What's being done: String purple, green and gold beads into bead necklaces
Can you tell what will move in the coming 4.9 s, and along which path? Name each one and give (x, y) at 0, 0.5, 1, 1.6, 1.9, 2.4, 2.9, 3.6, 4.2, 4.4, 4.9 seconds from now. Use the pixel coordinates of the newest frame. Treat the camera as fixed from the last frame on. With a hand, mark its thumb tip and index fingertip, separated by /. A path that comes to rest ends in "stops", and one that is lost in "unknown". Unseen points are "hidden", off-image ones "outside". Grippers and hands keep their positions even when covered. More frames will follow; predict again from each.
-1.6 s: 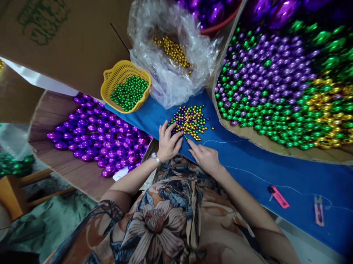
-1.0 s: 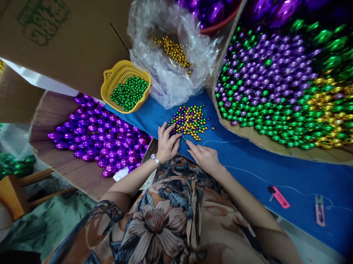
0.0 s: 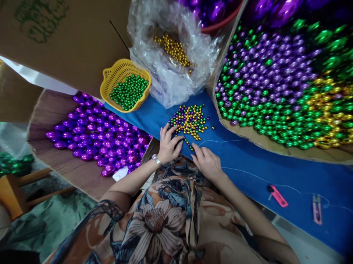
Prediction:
thin beading needle: (189, 144) (188, 142) (187, 139) (189, 139) (189, 139) (189, 139) (184, 138) (187, 139) (186, 137) (188, 139) (200, 143)
left hand: (181, 142)/(183, 138) (182, 143)/(184, 138) (182, 142)/(184, 138) (181, 138)/(184, 133) (182, 138)/(184, 133) (182, 141)/(184, 137) (177, 138)/(178, 134) (179, 138)/(181, 132) (181, 138)/(182, 135) (180, 135)/(181, 129) (191, 134)/(187, 133)
right hand: (193, 154)/(192, 144) (194, 152)/(189, 141) (190, 151)/(187, 141) (195, 153)/(192, 143) (195, 153)/(192, 143) (193, 152)/(190, 142) (191, 151)/(187, 142) (195, 153)/(191, 143) (189, 149)/(187, 139) (191, 150)/(191, 139) (203, 153)/(203, 141)

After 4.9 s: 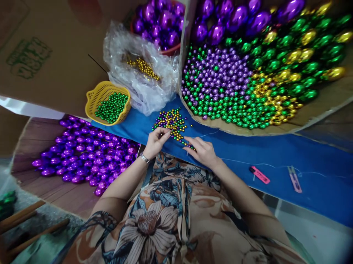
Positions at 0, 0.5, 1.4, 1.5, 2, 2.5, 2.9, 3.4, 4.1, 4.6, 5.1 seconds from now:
thin beading needle: (181, 140) (180, 134) (188, 138) (190, 137) (186, 140) (184, 142) (187, 139) (186, 141) (186, 141) (180, 143) (179, 145)
white thread with strung beads: (243, 162) (243, 162) (240, 154) stops
left hand: (171, 133)/(169, 134) (179, 135)/(177, 137) (178, 138)/(177, 127) (180, 141)/(178, 126) (179, 150)/(180, 133) (176, 148)/(170, 130) (173, 146)/(172, 138) (175, 136)/(176, 135) (173, 145)/(175, 142) (171, 145)/(172, 141) (174, 145)/(175, 140)
right hand: (185, 149)/(184, 138) (182, 144)/(181, 134) (193, 146)/(190, 142) (195, 146)/(193, 142) (192, 148)/(189, 143) (189, 149)/(187, 143) (193, 148)/(190, 142) (191, 149)/(188, 143) (192, 148)/(190, 144) (189, 152)/(183, 146) (187, 152)/(181, 146)

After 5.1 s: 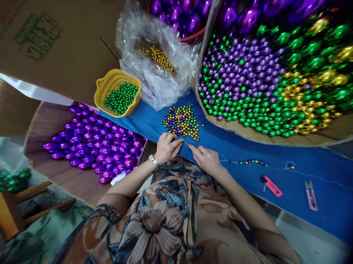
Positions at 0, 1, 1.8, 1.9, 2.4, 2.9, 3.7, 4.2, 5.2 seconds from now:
thin beading needle: (187, 144) (187, 141) (185, 141) (185, 141) (183, 147) (182, 143) (174, 138) stops
left hand: (182, 144)/(183, 139) (180, 143)/(182, 137) (178, 142)/(180, 137) (177, 143)/(179, 138) (175, 145)/(177, 140) (176, 145)/(178, 140) (164, 134)/(166, 128) (165, 135)/(167, 129) (165, 136)/(167, 132)
right hand: (195, 152)/(189, 146) (195, 150)/(190, 143) (192, 149)/(187, 142) (192, 149)/(187, 142) (193, 156)/(186, 149) (190, 151)/(185, 145) (185, 149)/(180, 143) (181, 146)/(177, 139) (180, 147)/(175, 140)

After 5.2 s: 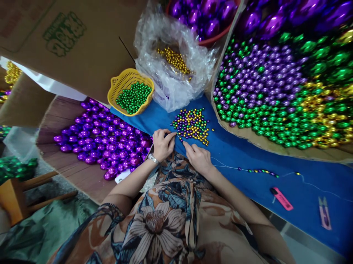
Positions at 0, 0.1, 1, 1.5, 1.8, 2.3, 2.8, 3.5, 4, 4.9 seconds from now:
thin beading needle: (181, 139) (181, 139) (183, 140) (187, 142) (188, 144) (188, 143) (187, 141) (188, 143) stops
left hand: (174, 138)/(176, 133) (174, 137)/(176, 134) (176, 140)/(177, 135) (179, 141)/(182, 136) (180, 141)/(184, 135) (179, 141)/(180, 136) (179, 141)/(181, 136) stops
right hand: (188, 150)/(183, 142) (189, 151)/(183, 142) (189, 151)/(185, 142) (192, 151)/(190, 143) (195, 154)/(192, 146) (193, 153)/(191, 145) (192, 151)/(189, 143) (194, 153)/(191, 146) stops

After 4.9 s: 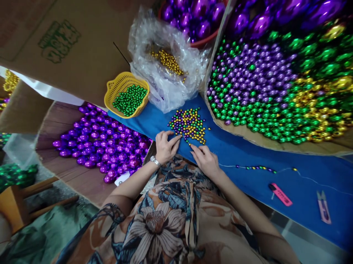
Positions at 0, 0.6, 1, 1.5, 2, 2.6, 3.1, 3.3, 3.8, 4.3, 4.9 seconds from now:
left hand: (178, 141)/(180, 136) (178, 142)/(181, 136) (179, 142)/(182, 137) (175, 139)/(176, 134) (175, 139)/(178, 133) (177, 135)/(179, 128) (177, 136)/(178, 131) (174, 136)/(175, 132) unknown
right hand: (194, 153)/(191, 145) (193, 153)/(191, 146) (192, 152)/(190, 145) (189, 151)/(187, 143) (189, 150)/(187, 143) (188, 148)/(186, 141) (185, 144)/(185, 136) (188, 148)/(187, 140) (188, 151)/(187, 144) stops

